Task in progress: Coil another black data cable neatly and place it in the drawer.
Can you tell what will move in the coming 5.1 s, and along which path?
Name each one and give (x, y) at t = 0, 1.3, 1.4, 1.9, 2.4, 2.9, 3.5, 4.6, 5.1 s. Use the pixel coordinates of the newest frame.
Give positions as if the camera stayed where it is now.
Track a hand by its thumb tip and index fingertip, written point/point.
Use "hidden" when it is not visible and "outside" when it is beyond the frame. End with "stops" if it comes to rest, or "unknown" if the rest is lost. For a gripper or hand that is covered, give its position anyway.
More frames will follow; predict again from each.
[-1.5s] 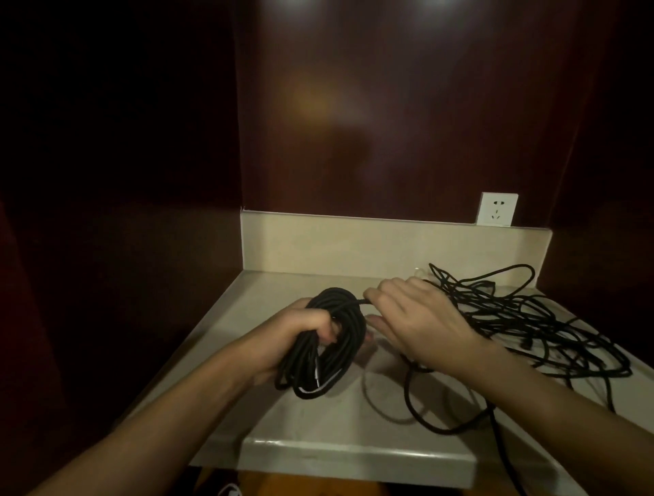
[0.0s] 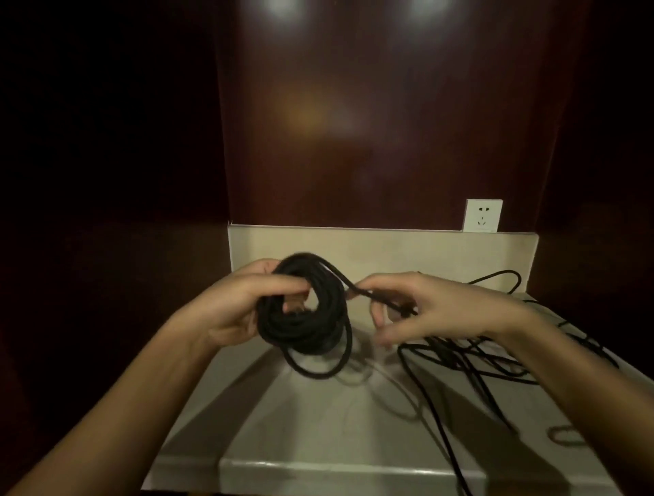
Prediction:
black braided data cable: (309, 312) (308, 260) (316, 271) (330, 370) (292, 245) (323, 262) (313, 294) (306, 299) (322, 391)
left hand: (319, 301)/(320, 299) (288, 236)/(279, 225) (299, 252)/(293, 238) (342, 331)/(344, 329) (277, 234)/(303, 234) (300, 249)/(308, 223) (290, 283)/(297, 268) (276, 270)/(275, 252) (331, 350)/(339, 341)
right hand: (365, 335)/(335, 285) (337, 357)/(339, 355) (337, 380)/(332, 365) (375, 292)/(387, 288) (342, 316)/(338, 308) (371, 295)/(356, 273) (416, 291)/(376, 304) (312, 353)/(315, 358) (335, 321)/(360, 315)

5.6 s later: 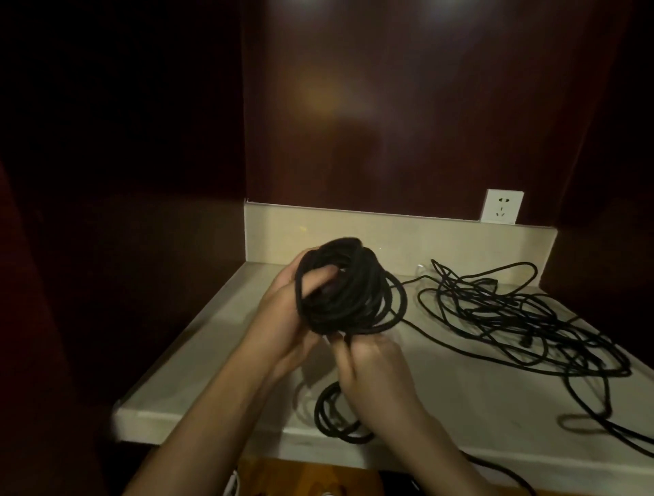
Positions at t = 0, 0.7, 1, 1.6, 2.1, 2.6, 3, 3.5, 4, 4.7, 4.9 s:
black braided data cable: (347, 289) (327, 295) (336, 311) (298, 327) (338, 340) (302, 288) (321, 295) (322, 296) (321, 289) (328, 346) (333, 351)
left hand: (345, 273)/(350, 253) (303, 273)/(309, 252) (309, 289)/(313, 263) (289, 297)/(317, 290) (323, 308)/(337, 301) (290, 285)/(296, 269) (306, 273)/(315, 259) (316, 282)/(337, 263) (295, 271)/(308, 254) (324, 323)/(341, 305) (340, 326)/(339, 311)
right hand: (332, 334)/(331, 345) (321, 377)/(302, 381) (349, 372)/(332, 353) (422, 337)/(430, 329) (402, 326)/(359, 289) (379, 450)/(335, 359) (326, 329)/(318, 319) (355, 310)/(341, 327) (331, 362)/(327, 352) (346, 332)/(342, 338) (337, 334)/(344, 342)

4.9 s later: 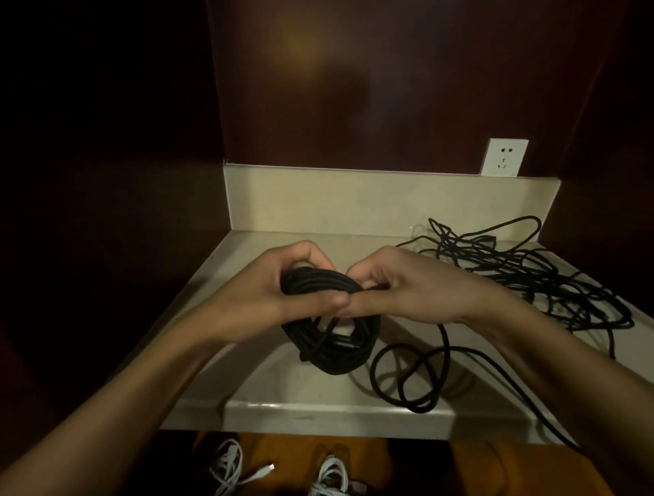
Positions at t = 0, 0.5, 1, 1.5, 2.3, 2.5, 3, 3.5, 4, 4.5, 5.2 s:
black braided data cable: (332, 325) (345, 329) (342, 323) (329, 264) (305, 257) (333, 318) (329, 368) (307, 302) (317, 291) (311, 233) (341, 233)
left hand: (339, 298)/(336, 281) (370, 337)/(341, 308) (351, 307)/(340, 306) (327, 244)/(345, 234) (297, 238)/(286, 216) (340, 297)/(340, 277) (358, 341)/(353, 333) (324, 273)/(329, 278) (334, 259)/(333, 259) (296, 200)/(326, 197) (328, 199)/(317, 173)
right hand: (335, 307)/(343, 315) (336, 312)/(353, 320) (340, 282)/(350, 295) (340, 277)/(330, 258) (368, 339)/(353, 314) (363, 297)/(372, 292) (344, 304)/(362, 293) (446, 211)/(362, 223) (394, 222)/(380, 207) (339, 283)/(335, 287) (352, 279)/(331, 291)

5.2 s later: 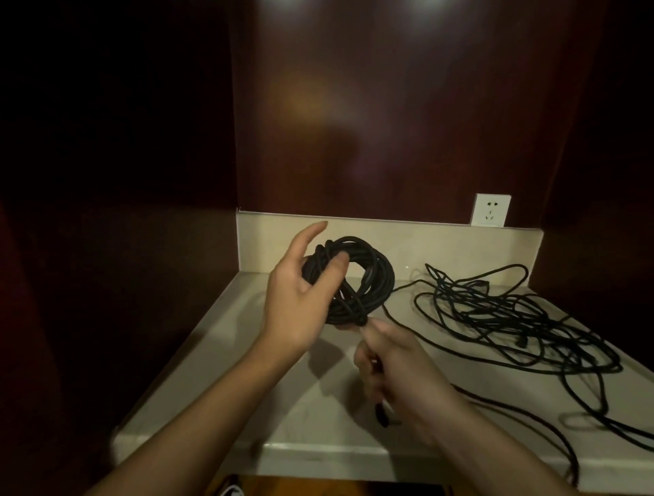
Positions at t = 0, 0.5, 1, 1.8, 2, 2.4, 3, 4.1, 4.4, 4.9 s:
black braided data cable: (352, 280) (349, 351) (341, 372) (352, 302) (341, 301) (348, 342) (371, 362) (332, 286) (346, 354) (365, 359)
left hand: (341, 251)/(331, 229) (369, 318)/(364, 304) (358, 350)/(364, 336) (331, 270)/(340, 265) (338, 274)/(327, 263) (367, 316)/(352, 301) (378, 331)/(388, 322) (345, 272)/(322, 238) (375, 322)/(360, 294) (377, 326)/(391, 312)
right hand: (361, 321)/(342, 332) (362, 367)/(375, 349) (350, 328)/(359, 300) (356, 347)/(350, 362) (347, 371)/(333, 383) (371, 374)/(379, 359) (371, 284)/(377, 300) (348, 363)/(358, 364) (361, 362)/(368, 357) (396, 279)/(392, 283)

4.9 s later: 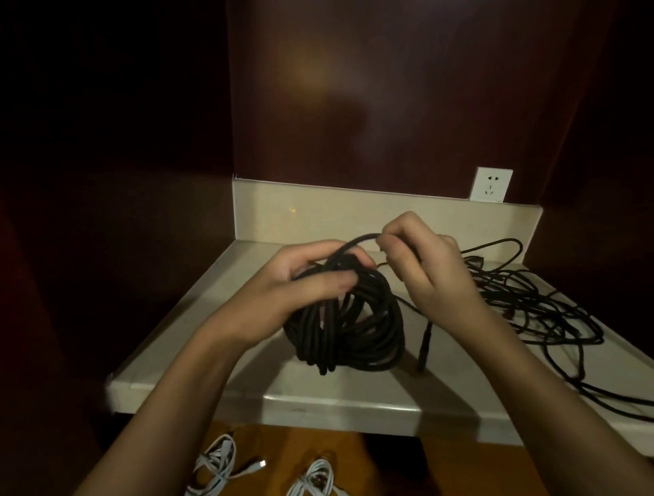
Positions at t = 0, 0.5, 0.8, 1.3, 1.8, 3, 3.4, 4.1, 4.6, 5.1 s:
black braided data cable: (345, 315) (322, 264) (309, 248) (316, 245) (333, 241) (311, 243) (311, 237) (317, 233) (320, 226) (314, 227)
left hand: (356, 281)/(373, 271) (305, 230)/(333, 221) (278, 221)/(295, 216) (291, 218)/(288, 213) (326, 233)/(299, 214) (304, 212)/(303, 222) (303, 218)/(301, 217) (303, 216)/(301, 208) (322, 232)/(311, 207) (314, 245)/(292, 196)
right hand: (380, 238)/(377, 245) (361, 286)/(345, 277) (338, 301)/(324, 296) (358, 281)/(347, 283) (435, 235)/(374, 271) (341, 255)/(339, 249) (349, 265)/(339, 250) (328, 248)/(344, 241) (336, 257)/(326, 242) (326, 250)/(310, 237)

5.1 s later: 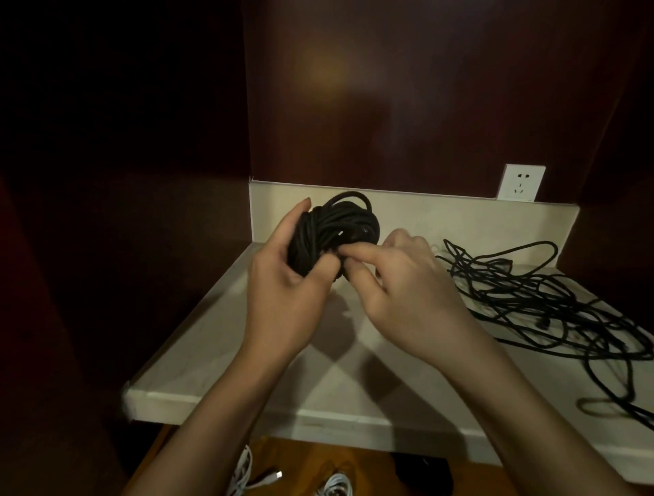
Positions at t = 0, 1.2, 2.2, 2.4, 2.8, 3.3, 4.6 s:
black braided data cable: (332, 233) (336, 265) (318, 277) (320, 274) (325, 271) (327, 276) (333, 282)
left hand: (332, 253)/(309, 200) (340, 282)/(325, 220) (301, 283)/(315, 271) (301, 282)/(318, 265) (318, 280)/(325, 254) (320, 292)/(330, 251) (311, 284)/(332, 256)
right hand: (345, 258)/(327, 244) (331, 277)/(341, 303) (333, 297)/(340, 283) (335, 296)/(341, 280) (332, 301)/(314, 279) (325, 291)/(331, 297) (406, 247)/(395, 260)

